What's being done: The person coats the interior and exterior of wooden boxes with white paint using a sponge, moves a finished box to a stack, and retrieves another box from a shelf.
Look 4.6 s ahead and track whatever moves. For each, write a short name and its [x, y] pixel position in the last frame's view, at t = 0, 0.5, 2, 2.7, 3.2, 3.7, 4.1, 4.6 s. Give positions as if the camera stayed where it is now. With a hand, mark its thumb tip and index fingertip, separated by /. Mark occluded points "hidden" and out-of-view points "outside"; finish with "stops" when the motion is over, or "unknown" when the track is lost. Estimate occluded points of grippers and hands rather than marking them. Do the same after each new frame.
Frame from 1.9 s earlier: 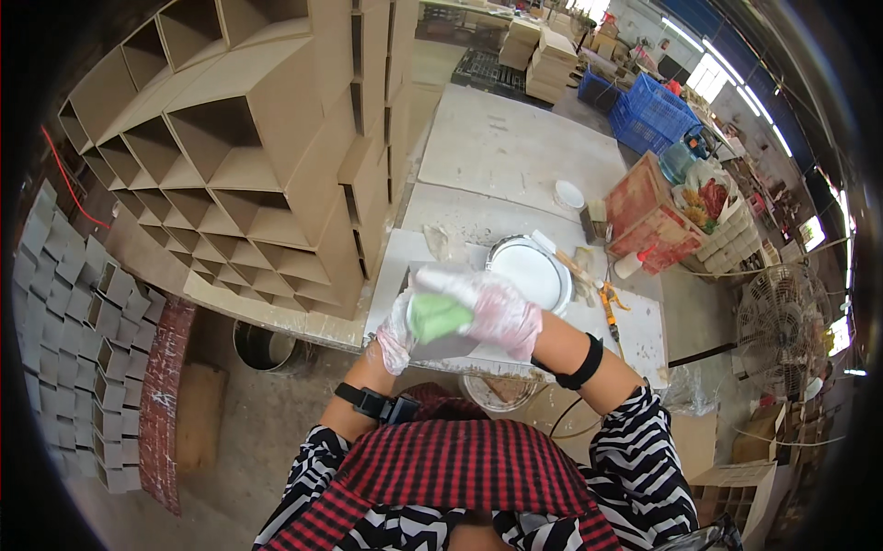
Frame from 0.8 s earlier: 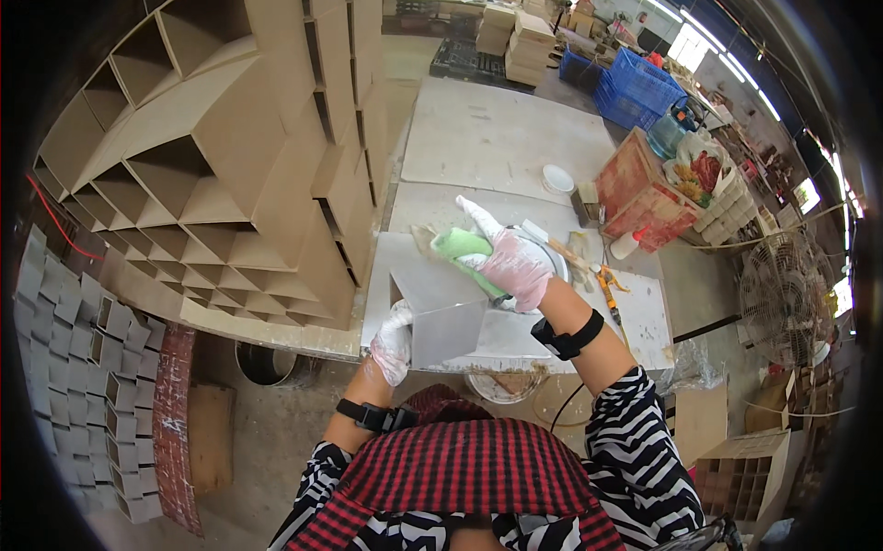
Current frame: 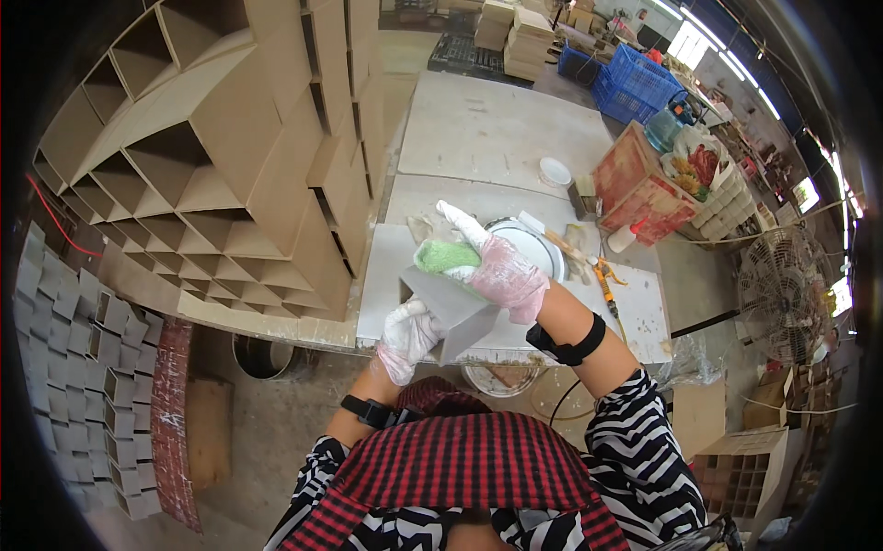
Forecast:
white painted wooden box: [450, 309] [407, 284] [402, 290] hidden hidden [199, 438] [142, 434] [112, 402]
green sponge: [446, 258] [445, 272] [482, 315] [512, 294] [424, 328] [280, 381] [240, 354] [200, 335]
left hand: [416, 297]/[439, 283] [412, 261]/[435, 247] [354, 262]/[404, 253] unknown
right hand: [451, 274]/[443, 209] [444, 280]/[445, 225] [480, 326]/[474, 282] [508, 294]/[510, 267] [421, 335]/[417, 294] [275, 385]/[266, 349] [231, 360]/[230, 330] [196, 338]/[195, 311]

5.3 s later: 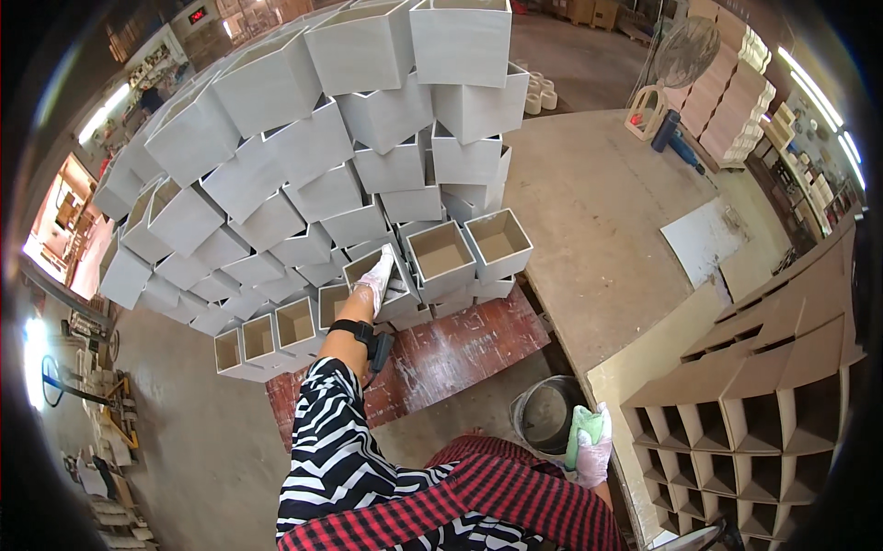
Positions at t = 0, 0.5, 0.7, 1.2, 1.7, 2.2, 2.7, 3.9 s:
green sponge: [582, 430] [584, 431] [584, 432] [586, 442] [595, 484] outside outside hidden
left hand: [384, 244]/[398, 263] [393, 238]/[404, 261] [393, 238]/[404, 260] [388, 237]/[396, 259] [480, 317]/[482, 294] unknown
right hand: [580, 433]/[602, 404] [582, 434]/[604, 406] [583, 435]/[603, 406] [584, 446]/[606, 419] [592, 489]/[617, 468] outside outside outside

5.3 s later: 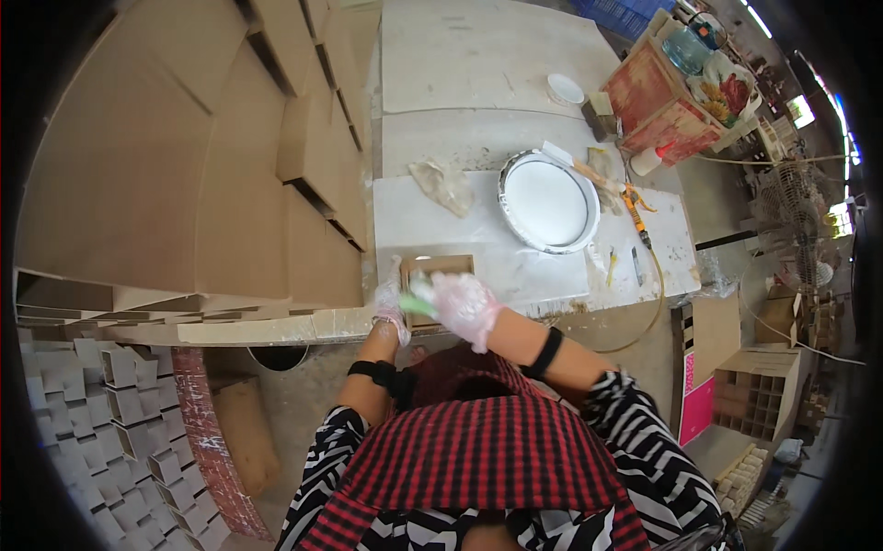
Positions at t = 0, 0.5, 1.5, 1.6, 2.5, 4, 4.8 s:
green sponge: [417, 302] [448, 320] [419, 320] [424, 326] [412, 272] [491, 294] [442, 267]
brown wooden box: [439, 282] [449, 286] [458, 273] [457, 274] [455, 281] [453, 276] [454, 274]
right hand: [452, 320]/[423, 293] [449, 305]/[450, 293] [432, 324]/[414, 319] [444, 326]/[423, 321] [430, 270]/[402, 263] [492, 299]/[490, 278] [442, 271]/[441, 255]

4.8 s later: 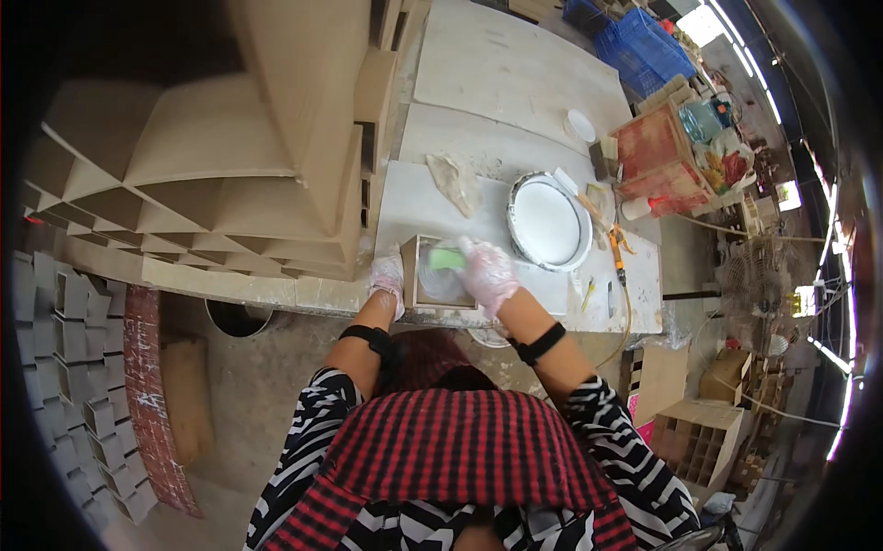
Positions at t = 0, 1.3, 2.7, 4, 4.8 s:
green sponge: [446, 259] [433, 304] [465, 316] [467, 293] [470, 297]
right hand: [446, 263]/[447, 247] [437, 310]/[428, 300] [467, 317]/[467, 311] [481, 291]/[487, 284] [479, 295]/[483, 288]

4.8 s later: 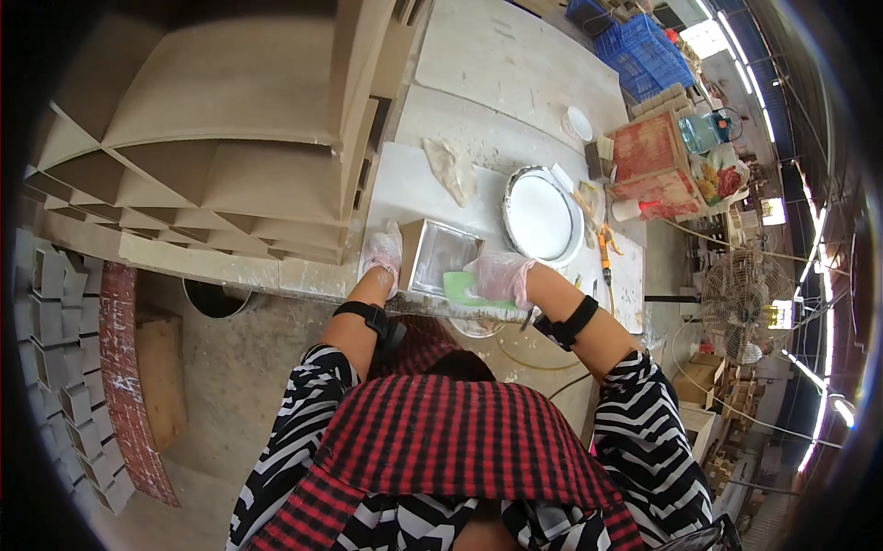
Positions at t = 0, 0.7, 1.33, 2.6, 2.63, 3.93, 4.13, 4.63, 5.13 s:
green sponge: [462, 287] [456, 286] [428, 233] [440, 238] [445, 239] [493, 261] [485, 245] [454, 248] [461, 249]
brown wooden box: [441, 259] [439, 256] [430, 260] [432, 256] [431, 256] [434, 256] [431, 256] [422, 255] [439, 254]
right hand: [472, 285]/[475, 278] [467, 281]/[473, 269] [433, 249]/[443, 248] [464, 243]/[457, 230] [470, 245]/[463, 232] [488, 260]/[495, 243] [480, 255]/[483, 245] [490, 265]/[477, 245] [495, 266]/[496, 262]

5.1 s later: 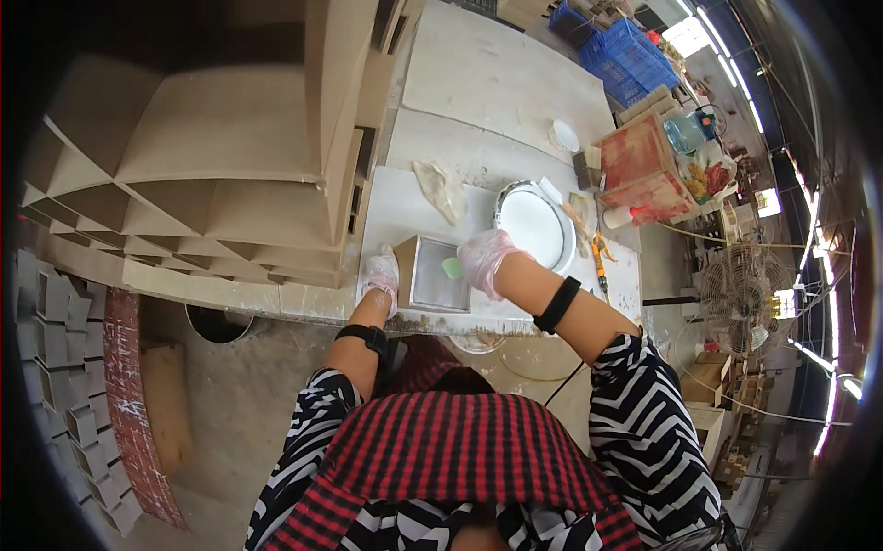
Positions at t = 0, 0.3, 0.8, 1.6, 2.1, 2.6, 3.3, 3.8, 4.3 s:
green sponge: [453, 267] [457, 262] [460, 258] [479, 238] [480, 253] [497, 308] [503, 285] [430, 226] [482, 262]
brown wooden box: [433, 274] [433, 272] [432, 276] [437, 272] [427, 274] [421, 274] [423, 253] [421, 272] [435, 266]
left hand: [384, 246]/[382, 265] [385, 239]/[384, 260] [384, 242]/[383, 264] [386, 243]/[383, 263] [385, 241]/[379, 261] [380, 242]/[386, 256] [468, 272]/[449, 273] [426, 319]/[405, 292] [419, 305]/[414, 266]
right hand: [486, 281]/[488, 277] [480, 265]/[480, 259] [469, 269]/[469, 256] [473, 249]/[478, 246] [467, 267]/[470, 260] [491, 309]/[493, 289] [498, 285]/[503, 267] [440, 231]/[438, 222] [476, 277]/[479, 257]

